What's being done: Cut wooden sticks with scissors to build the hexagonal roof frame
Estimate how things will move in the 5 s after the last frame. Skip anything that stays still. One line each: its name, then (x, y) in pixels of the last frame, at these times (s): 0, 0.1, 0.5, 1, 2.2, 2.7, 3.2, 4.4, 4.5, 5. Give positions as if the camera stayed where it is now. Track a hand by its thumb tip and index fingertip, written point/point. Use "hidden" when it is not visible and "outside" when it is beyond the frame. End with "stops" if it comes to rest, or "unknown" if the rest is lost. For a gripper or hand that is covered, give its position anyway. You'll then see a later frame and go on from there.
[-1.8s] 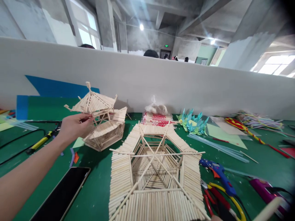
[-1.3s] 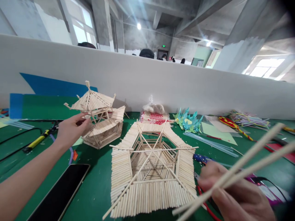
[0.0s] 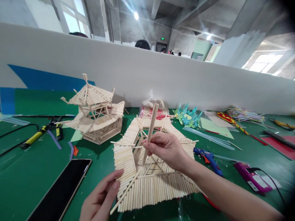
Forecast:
wooden stick: (149, 134) (150, 134) (151, 135) (146, 134) (143, 136) (143, 138) hidden (147, 143) stops
wooden stick: (152, 134) (152, 134) (153, 135) (148, 133) (162, 131) (189, 130) (153, 134) (153, 130) stops
left hand: (118, 182)/(119, 172) (119, 183)/(120, 174) (123, 171)/(123, 164) (146, 162)/(149, 170) (144, 163)/(144, 173) (145, 162)/(145, 172) unknown
right hand: (145, 145)/(142, 146) (145, 146)/(141, 146) (147, 149)/(141, 149) (143, 150)/(143, 158) (155, 143)/(152, 145) (175, 143)/(170, 142) (149, 144)/(148, 147) stops

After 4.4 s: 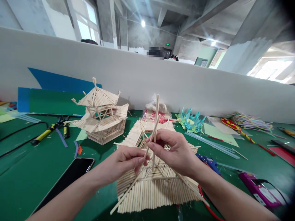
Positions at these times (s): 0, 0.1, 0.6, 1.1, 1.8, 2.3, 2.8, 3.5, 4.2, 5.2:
left hand: (147, 160)/(148, 170) (147, 160)/(146, 172) (148, 160)/(150, 169) (148, 160)/(149, 170) (147, 154)/(148, 167) (147, 157)/(149, 167) (147, 157)/(150, 165) stops

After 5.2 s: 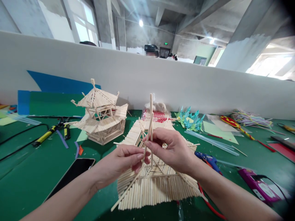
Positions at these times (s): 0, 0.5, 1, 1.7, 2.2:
wooden stick: (147, 144) (147, 143) (147, 143) (140, 142) (126, 126)
wooden stick: (152, 131) (151, 131) (152, 131) (181, 121) (242, 176)
left hand: (146, 155)/(150, 162) (147, 157)/(149, 165) (147, 158)/(149, 166) (142, 155)/(147, 157) (136, 149)/(133, 145)
right hand: (147, 144)/(144, 147) (147, 144)/(144, 147) (148, 144)/(144, 146) (174, 129)/(169, 128) (234, 169)/(228, 168)

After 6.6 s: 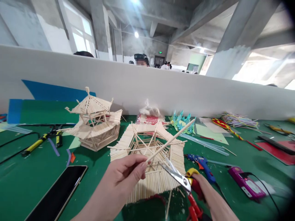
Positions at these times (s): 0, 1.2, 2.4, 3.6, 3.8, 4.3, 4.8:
wooden stick: (166, 144) (184, 136) (172, 130) (163, 129) stops
red and yellow handled scissors: (188, 186) (179, 172) (175, 162) (171, 158) stops
left hand: (149, 163)/(152, 164) (155, 161)/(163, 165) (154, 150)/(159, 152) (154, 145)/(154, 152) (153, 146)/(152, 153) (152, 146)/(154, 150) (152, 146)/(150, 152)
right hand: (192, 208)/(186, 178) (179, 194)/(177, 172) (172, 183)/(171, 160) (169, 180)/(167, 164) (168, 180)/(166, 157) stops

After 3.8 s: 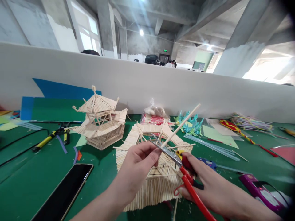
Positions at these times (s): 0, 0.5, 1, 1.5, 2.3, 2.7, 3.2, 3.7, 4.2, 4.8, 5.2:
wooden stick: (176, 131) (178, 131) (176, 131) (175, 130) (172, 129) (178, 133) (183, 133) (186, 138) (187, 136) (182, 134) (184, 138)
red and yellow handled scissors: (181, 164) (181, 164) (180, 163) (179, 162) (179, 158) (182, 163) (183, 166) (183, 169) (183, 166) (179, 165) (181, 169)
left hand: (163, 150)/(162, 158) (162, 151)/(164, 155) (162, 150)/(160, 157) (162, 150)/(162, 155) (163, 146)/(163, 152) (164, 151)/(165, 158) (163, 156)/(168, 161) (165, 157)/(168, 167) (165, 156)/(171, 162) (159, 156)/(166, 160) (161, 159)/(164, 166)
right hand: (179, 188)/(175, 162) (177, 192)/(176, 162) (177, 189)/(174, 161) (178, 187)/(174, 157) (177, 182)/(178, 170) (180, 190)/(173, 163) (183, 192)/(172, 158) (186, 191)/(184, 175) (184, 190)/(180, 172) (179, 184)/(178, 172) (182, 190)/(180, 174)

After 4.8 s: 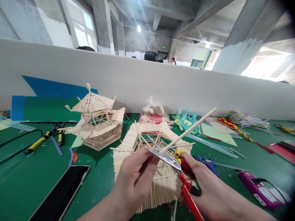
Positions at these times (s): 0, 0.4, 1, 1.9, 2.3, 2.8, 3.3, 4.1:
wooden stick: (183, 135) (184, 139) (185, 141) (173, 132) (178, 134) (180, 138) (185, 146) (186, 142)
red and yellow handled scissors: (179, 167) (181, 172) (182, 173) (179, 160) (180, 162) (181, 168) (182, 176) (182, 171)
left hand: (158, 159)/(166, 164) (160, 162)/(164, 170) (160, 165)/(162, 172) (161, 149)/(163, 156) (163, 152)/(166, 159) (163, 161)/(169, 167) (167, 168)/(168, 182) (166, 164)/(168, 176)
right hand: (180, 188)/(178, 175) (183, 194)/(180, 177) (182, 195)/(176, 173) (181, 177)/(177, 167) (181, 185)/(177, 163) (184, 191)/(178, 171) (190, 199)/(178, 170) (186, 196)/(181, 173)

